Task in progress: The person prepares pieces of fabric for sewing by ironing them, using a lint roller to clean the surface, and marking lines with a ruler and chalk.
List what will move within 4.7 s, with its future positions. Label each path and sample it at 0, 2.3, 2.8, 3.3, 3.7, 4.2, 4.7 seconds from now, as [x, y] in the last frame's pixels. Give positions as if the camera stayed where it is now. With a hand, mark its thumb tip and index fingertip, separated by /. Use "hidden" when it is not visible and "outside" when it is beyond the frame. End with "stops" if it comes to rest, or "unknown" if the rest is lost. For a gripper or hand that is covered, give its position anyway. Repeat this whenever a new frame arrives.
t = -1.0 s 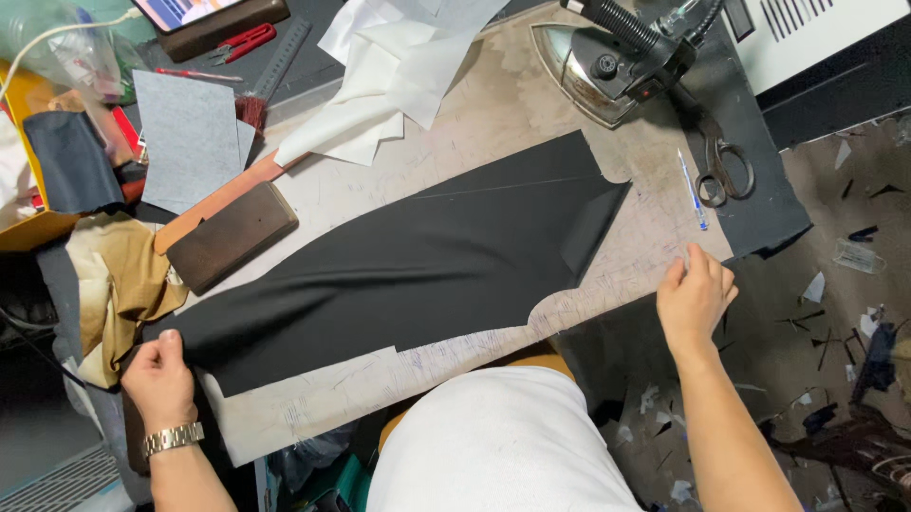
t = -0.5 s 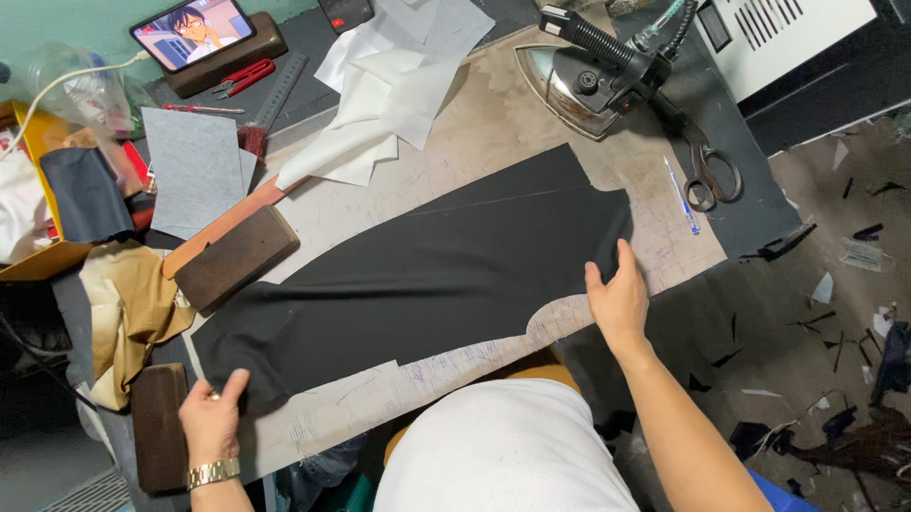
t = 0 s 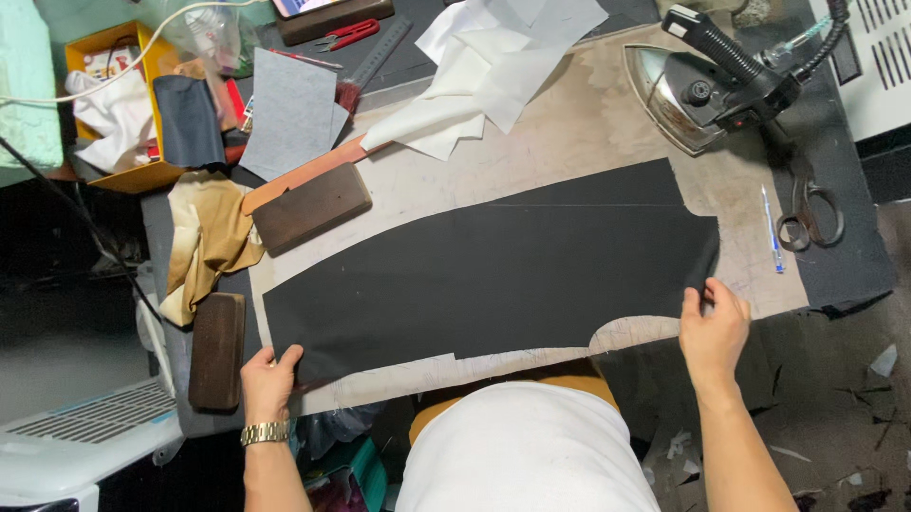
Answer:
black fabric panel: [491, 277] hidden hidden hidden hidden [505, 311] [505, 311]
white-backed fabric panel with pen lines: hidden outside outside outside outside [457, 334] [435, 202]
left hand: [299, 347]/[270, 371] outside outside outside outside [258, 488]/[263, 481] [204, 265]/[206, 263]

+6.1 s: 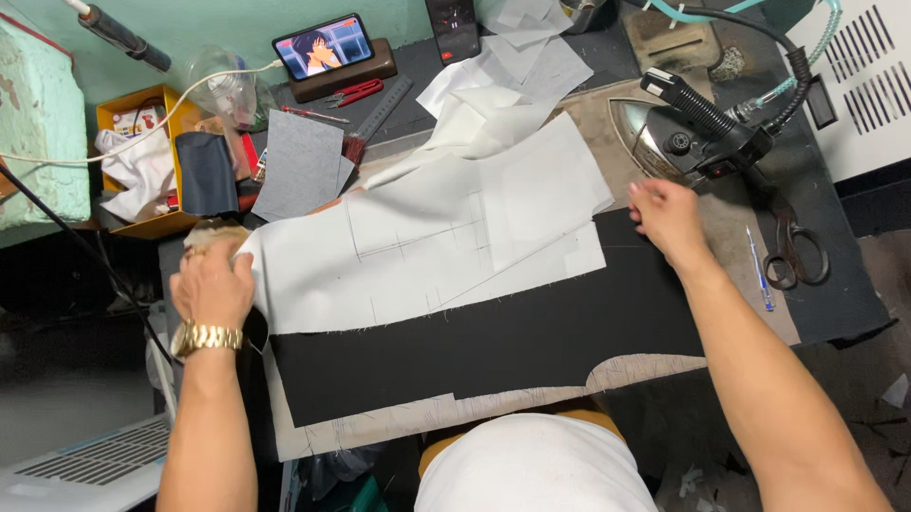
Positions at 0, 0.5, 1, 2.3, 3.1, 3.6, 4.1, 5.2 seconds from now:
black fabric panel: [491, 341] [493, 338] [512, 341] [508, 366] [489, 368] stops
small navy cloth: [206, 174] [206, 174] [206, 174] [206, 174] [206, 174] [206, 174] [206, 174] [216, 243]
left hand: [256, 265]/[243, 259] [304, 387]/[270, 374] [314, 387]/[309, 396] [486, 375]/[477, 345] [301, 394]/[289, 375] [232, 269]/[232, 254] [182, 196]/[149, 184] [177, 275]/[183, 263]
right hand: [632, 197]/[641, 195] [690, 332]/[712, 314] [725, 354]/[739, 333] [561, 360]/[565, 341] [580, 332]/[587, 327] [488, 312]/[489, 304] [456, 274]/[450, 263] [204, 164]/[216, 166]

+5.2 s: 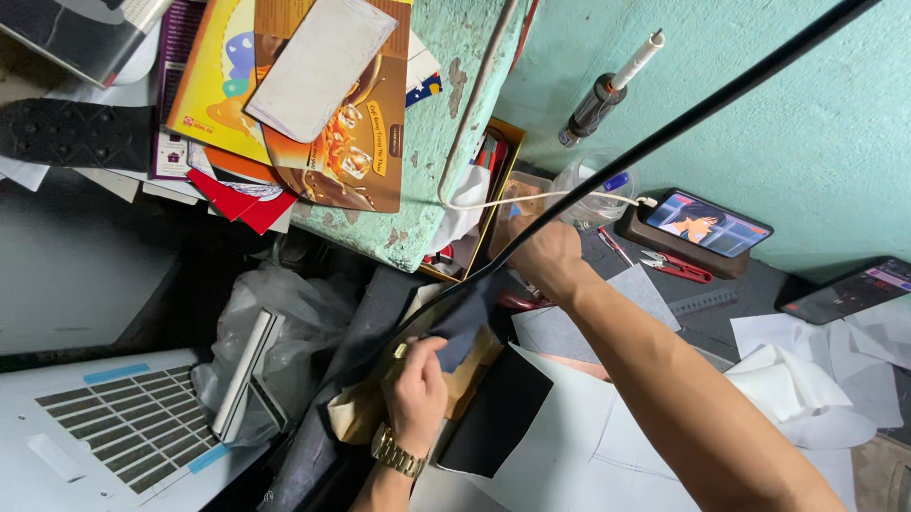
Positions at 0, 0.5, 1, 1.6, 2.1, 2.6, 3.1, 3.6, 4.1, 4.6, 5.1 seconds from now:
long wooden ruler: [584, 367] [584, 367] [584, 367] [598, 312] [585, 344] outside outside outside outside stops
left hand: [421, 350]/[435, 341] [429, 360]/[440, 343] [587, 364]/[580, 358] [613, 341]/[620, 327] [591, 379]/[581, 375] outside outside outside stops
right hand: [516, 243]/[518, 245] [524, 232]/[528, 233] outside outside outside outside outside outside outside stops

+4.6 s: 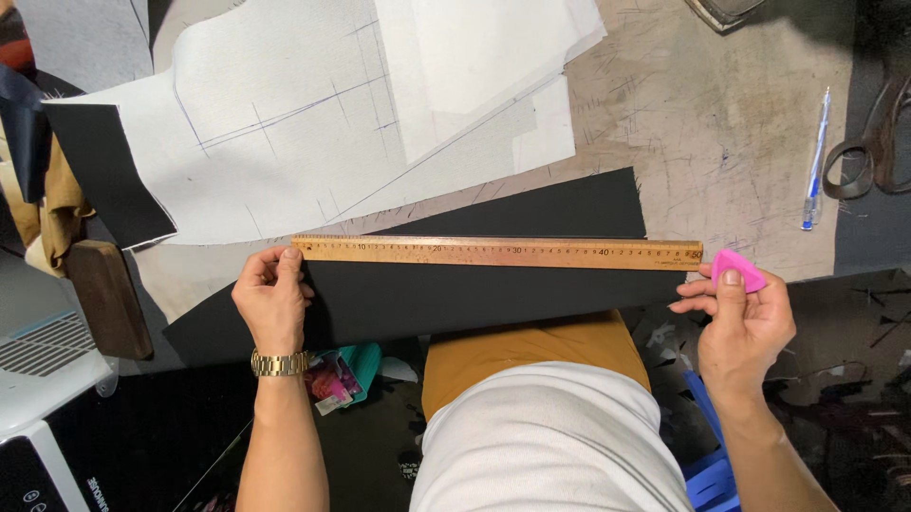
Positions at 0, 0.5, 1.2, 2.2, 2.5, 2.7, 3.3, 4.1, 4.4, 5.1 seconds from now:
black fabric panel: [448, 287] [448, 287] [448, 287] [448, 287] [448, 287] [448, 287] [448, 287] [448, 287] [448, 287] [387, 295]
long wooden ruler: [498, 252] [497, 251] [506, 251] [499, 247] [497, 244] [499, 243] [502, 245] outside stops
pink triangular tailor's chalk: [737, 270] [738, 270] [734, 269] [376, 231] [362, 224] [376, 226] [735, 175] stops
left hand: [294, 248]/[294, 255] [294, 248]/[294, 254] [290, 249]/[292, 253] [413, 279]/[408, 256] [409, 280]/[405, 261] [411, 280]/[406, 258] [413, 252]/[408, 244] [158, 80]/[148, 57] [227, 211]/[226, 202] [157, 335]/[152, 334]
right hand: [731, 270]/[724, 263] [732, 271]/[726, 263] [730, 267]/[722, 262] [377, 233]/[376, 224] [357, 234]/[364, 226] [378, 231]/[386, 227] [740, 183]/[769, 159] [590, 133]/[613, 111] [531, 106]/[588, 63] [572, 231]/[579, 194]

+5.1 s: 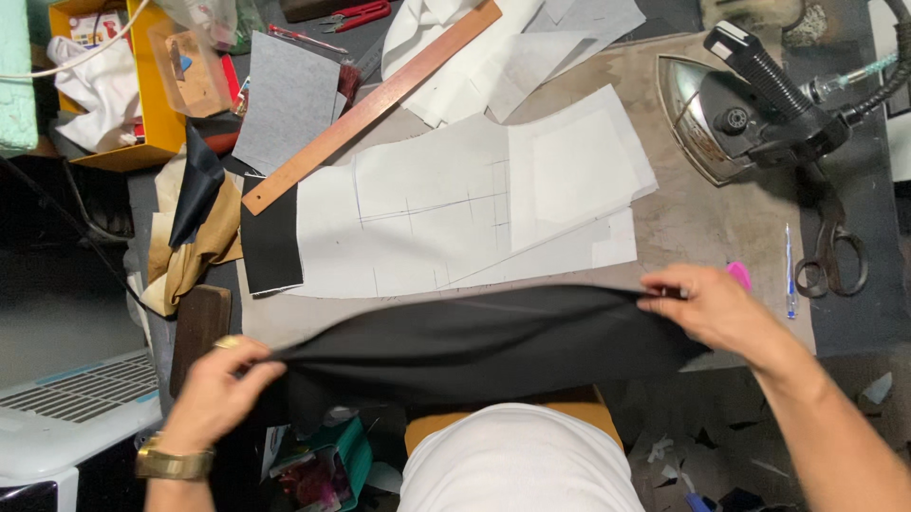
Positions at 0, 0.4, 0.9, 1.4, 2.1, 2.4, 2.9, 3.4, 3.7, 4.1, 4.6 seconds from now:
black fabric panel: [477, 346] [323, 173] [449, 207] [438, 207] [460, 209] [456, 210] [447, 210] [456, 203] [458, 202] [460, 200] [472, 192]
left hand: [277, 363]/[269, 363] [75, 310]/[80, 260] [299, 310]/[282, 294] [294, 297]/[279, 304] [272, 272]/[250, 272] [295, 284]/[281, 277] [298, 284]/[283, 276] [301, 281]/[287, 275] [402, 239]/[394, 219] [582, 216]/[603, 188] [595, 216]/[621, 189]
right hand: [639, 295]/[637, 274] [753, 104]/[706, 76] [639, 222]/[633, 201] [625, 228]/[644, 212] [618, 222]/[637, 205] [618, 224]/[637, 208] [623, 221]/[645, 204] [626, 222]/[645, 208] [629, 225]/[645, 212] [628, 223]/[646, 210] [663, 219]/[670, 207]

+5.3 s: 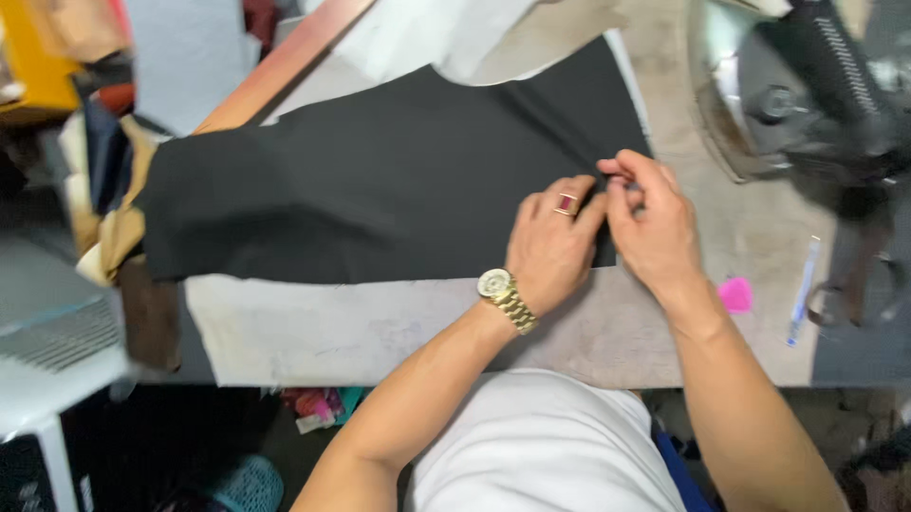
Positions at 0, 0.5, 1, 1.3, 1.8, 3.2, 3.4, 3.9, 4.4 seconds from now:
black fabric panel: [399, 185] [408, 178] [397, 182] [408, 187] [418, 181] [419, 181] [416, 182] [404, 188] [398, 187]
left hand: [580, 232]/[598, 200] [321, 263]/[322, 239] [458, 244]/[478, 220] [497, 213]/[525, 174] [542, 225]/[583, 181] [529, 219]/[567, 171] [528, 220]/[566, 175] [550, 234]/[562, 215] [348, 273]/[354, 248]
right hand: [622, 188]/[625, 158] [603, 188]/[597, 155] [668, 246]/[670, 223] [557, 266]/[548, 251] [574, 258]/[567, 242] [567, 266]/[559, 256] [571, 268]/[563, 259] [578, 230]/[571, 221] [565, 236]/[561, 231]

